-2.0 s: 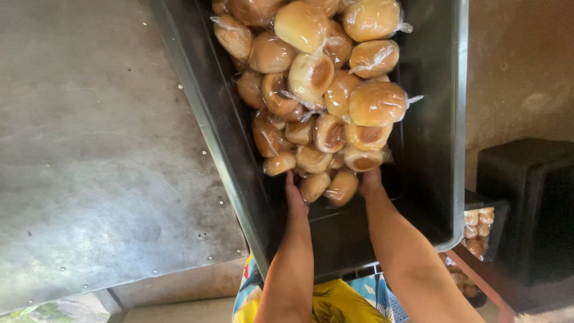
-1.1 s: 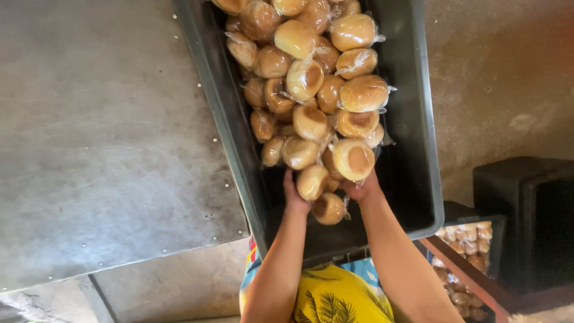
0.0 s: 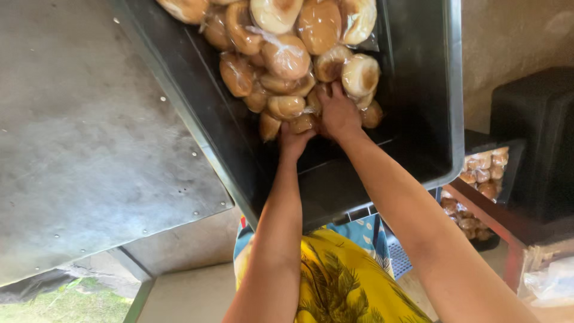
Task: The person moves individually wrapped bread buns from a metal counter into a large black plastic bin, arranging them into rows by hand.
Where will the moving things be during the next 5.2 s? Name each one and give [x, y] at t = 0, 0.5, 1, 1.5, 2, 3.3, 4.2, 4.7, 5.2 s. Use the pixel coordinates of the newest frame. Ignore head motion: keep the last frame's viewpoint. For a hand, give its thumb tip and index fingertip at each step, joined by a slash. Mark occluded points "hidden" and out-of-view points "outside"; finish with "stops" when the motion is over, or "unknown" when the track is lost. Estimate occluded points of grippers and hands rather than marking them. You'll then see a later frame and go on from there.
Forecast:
wrapped cream-colored bun: [361, 75] [361, 75] [361, 75] [361, 75] [361, 75] [349, 107] [394, 146] [435, 181] [402, 106]
wrapped golden bun: [270, 126] [263, 119] [266, 129] [269, 140] [269, 138] [272, 147] stops
wrapped golden bun: [304, 124] [301, 122] [306, 141] [299, 138] [298, 134] hidden [291, 141] stops
wrapped golden bun: [286, 106] [286, 106] [286, 106] [286, 106] [310, 117] [314, 136] [307, 129] stops
left hand: [315, 133]/[294, 116] [288, 126]/[283, 118] [304, 145]/[297, 123] [304, 154]/[302, 121] [303, 150]/[301, 111] [310, 127]/[309, 117] [345, 107]/[354, 91] [358, 110]/[350, 78] [353, 124]/[354, 101]
right hand: [322, 121]/[319, 92] [303, 129]/[310, 105] [322, 124]/[323, 114] [324, 136]/[325, 112] [314, 131]/[328, 115] [348, 115]/[353, 84] [356, 123]/[359, 104] [476, 167]/[422, 148] [401, 117]/[405, 76]

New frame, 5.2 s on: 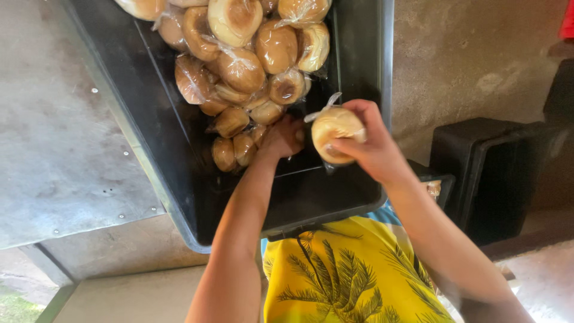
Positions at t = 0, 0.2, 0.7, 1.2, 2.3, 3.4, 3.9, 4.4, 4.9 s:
wrapped round golden bun: [240, 69] [240, 69] [240, 69] [240, 69] [240, 69] [248, 79] [240, 100] [258, 105] hidden
wrapped cream-colored bun: [337, 135] [310, 119] hidden hidden hidden [292, 138] stops
wrapped bun with dark center: [286, 86] [286, 86] [286, 86] [287, 92] [310, 135] stops
wrapped golden dimpled bun: [265, 111] [265, 111] [265, 111] [265, 111] [262, 111] hidden hidden hidden [253, 98]
left hand: [302, 143]/[305, 121] [291, 146]/[293, 125] [315, 144]/[302, 112] [304, 151]/[298, 119] [245, 128]/[221, 112] [216, 99]/[215, 88] [225, 102]/[218, 90] [231, 105]/[230, 93] [226, 127]/[224, 109]
right hand: [335, 144]/[344, 108] [307, 130]/[322, 103] [295, 105]/[309, 88] [286, 107]/[292, 79] [252, 121]/[277, 91] [232, 92]/[261, 71] [257, 72]/[259, 70] [254, 110]/[267, 92] [251, 113]/[264, 118]

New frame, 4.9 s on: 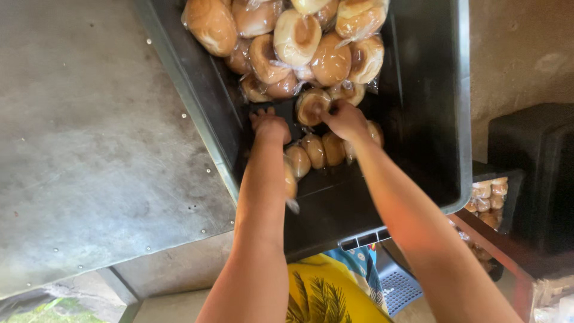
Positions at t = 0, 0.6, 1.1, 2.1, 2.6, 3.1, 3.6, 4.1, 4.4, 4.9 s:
wrapped pale bun with brown center: [297, 38] [297, 38] [297, 38] [297, 38] [297, 38] [297, 38] [297, 38] [297, 38] [303, 41] [292, 65]
wrapped pale-edged bun: [366, 59] [366, 59] [366, 59] [368, 90] [352, 107] [350, 106] [349, 106] hidden hidden hidden
wrapped golden dimpled bun: [312, 107] [300, 125] hidden hidden hidden [305, 121] stops
wrapped brown dimpled bun: [347, 92] [347, 92] [315, 117] [341, 104] hidden hidden hidden hidden [324, 117] [324, 117]
wrapped pale-edged bun: [361, 17] [361, 17] [361, 17] [361, 17] [361, 17] [344, 74] [364, 99] stops
left hand: [284, 139]/[279, 122] [305, 142]/[298, 108] [315, 137]/[308, 96] [345, 118]/[335, 86] [350, 128]/[337, 95] [361, 119]/[344, 86] [349, 127]/[345, 97] [310, 150]/[296, 132] [298, 187]/[296, 154] [281, 195]/[287, 161]
right hand: [312, 122]/[322, 126] [319, 119]/[326, 106] [326, 111]/[330, 115] [359, 109]/[382, 76] [358, 106]/[358, 99] [342, 85]/[368, 62] [364, 122]/[367, 93] [312, 105]/[323, 84] [297, 46]/[329, 29] [290, 56]/[314, 31]

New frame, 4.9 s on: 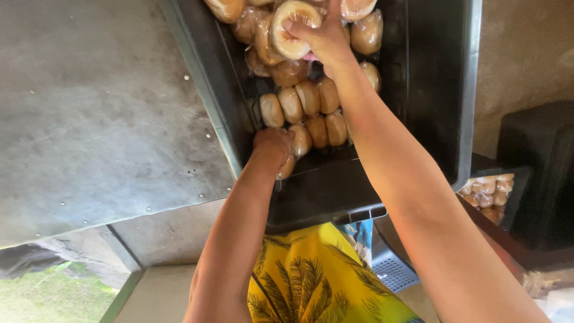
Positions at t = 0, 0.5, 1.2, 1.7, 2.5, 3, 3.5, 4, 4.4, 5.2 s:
wrapped pale bun with brown center: [295, 29] [335, 112] [305, 150] [303, 155] hidden hidden hidden hidden hidden [300, 152]
wrapped brown dimpled bun: [267, 40] [267, 40] [267, 40] [274, 37] [276, 116] [326, 147] hidden hidden hidden [318, 141]
wrapped round brown bun: [315, 30] [315, 30] [315, 30] [315, 30] [315, 30] [315, 30] [288, 42] [344, 140] hidden hidden
wrapped round brown bun: [289, 72] [289, 72] [289, 72] [289, 72] [289, 72] [289, 72] [289, 72] [289, 72] [282, 69] [371, 130]
left hand: [279, 168]/[287, 135] [289, 175]/[294, 139] [289, 163]/[288, 139] [308, 171]/[308, 135] [308, 171]/[306, 150] [314, 171]/[317, 123] [330, 164]/[322, 126] [347, 167]/[341, 119] [360, 143]/[342, 111] [377, 148]/[367, 115]
right hand: [294, 22]/outside [335, 111]/[333, 93] [316, 153]/[311, 138] [279, 41]/[292, 12] [274, 129]/[283, 96] [334, 153]/[330, 132] [292, 59]/[317, 30] [334, 108]/[339, 91] [276, 58]/[305, 52] [354, 85]/[361, 67]

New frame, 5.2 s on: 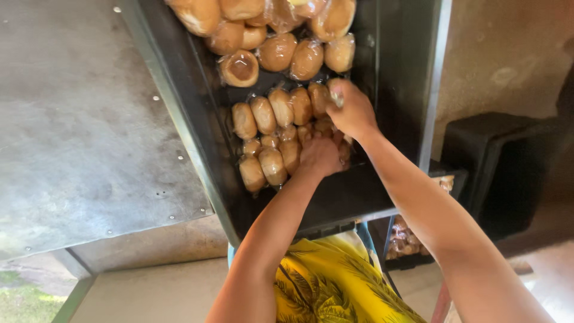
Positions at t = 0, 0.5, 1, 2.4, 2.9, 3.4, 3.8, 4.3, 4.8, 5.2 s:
wrapped golden oval bun: [307, 59] [315, 62] [340, 145] hidden hidden hidden [352, 138] stops
wrapped golden dimpled bun: [239, 68] [239, 68] [239, 68] [233, 74] [227, 79] [226, 77] [227, 80] stops
wrapped round brown bun: [277, 52] [277, 52] [277, 52] [263, 81] hidden hidden hidden hidden hidden [250, 71]
wrapped golden dimpled bun: [333, 17] [333, 17] [333, 17] [333, 17] [337, 13] [339, 10] [315, 59] [280, 69] hidden hidden
wrapped light golden bun: [340, 53] [340, 53] [340, 53] [340, 53] [340, 53] [340, 53] [340, 53] [323, 56] [299, 59] [306, 68]
left hand: [348, 167]/[339, 133] [340, 170]/[339, 135] [341, 171]/[337, 130] [253, 61]/[249, 56] [260, 64]/[257, 52] [261, 84]/[265, 62] [265, 88]/[268, 54] [284, 84]/[281, 49] [290, 81]/[287, 38] [305, 89]/[299, 49]
right hand: [328, 106]/[335, 88] [313, 78]/[325, 44] [343, 160]/[349, 131] [270, 75]/[268, 65] [344, 18]/[322, 21] [344, 8]/[321, 15] [319, 69]/[336, 61] [310, 67]/[335, 36] [311, 50]/[313, 61] [310, 29]/outside

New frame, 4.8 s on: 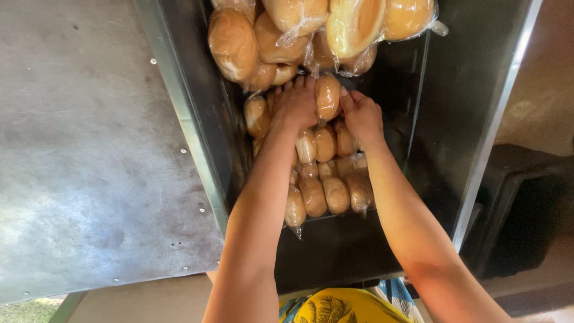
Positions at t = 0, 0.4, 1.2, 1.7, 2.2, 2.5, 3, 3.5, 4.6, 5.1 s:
wrapped golden oval bun: [233, 45] [233, 45] [233, 45] [233, 45] [233, 45] [233, 45] [233, 45] [218, 40] [259, 164] [260, 166]
wrapped light golden bun: [327, 97] [334, 106] [331, 106] hidden hidden hidden hidden hidden [322, 113] [322, 113]
wrapped golden bun: [360, 59] [358, 63] [354, 79] [351, 100] hidden hidden hidden [345, 109] stops
wrapped yellow bun: [408, 17] [408, 17] [408, 17] [408, 17] [399, 8] [374, 79] [366, 90] [370, 103] stops
wrapped pale oval bun: [355, 25] [355, 25] [355, 25] [355, 25] [355, 25] [355, 25] [355, 25] [295, 93] [295, 175] hidden
wrapped round brown bun: hidden hidden hidden hidden hidden [343, 47] [343, 47] [343, 47] [339, 50] [314, 161]
left hand: [317, 120]/[317, 76] [332, 128]/[330, 88] [335, 124]/[331, 82] [353, 126]/[347, 76] [360, 111]/[349, 79] [350, 110]/[345, 89] [333, 122]/[337, 92] [267, 70]/[246, 25] [310, 189]/[297, 151] [306, 193]/[297, 136]
right hand: [342, 91]/[343, 100] [340, 66]/[371, 39] [348, 88]/[364, 67] [360, 103]/[356, 85] [387, 6]/outside [370, 99]/[392, 66] [337, 108]/[348, 84] [294, 115]/[305, 72] [334, 80]/[358, 45] [320, 169]/[327, 147]

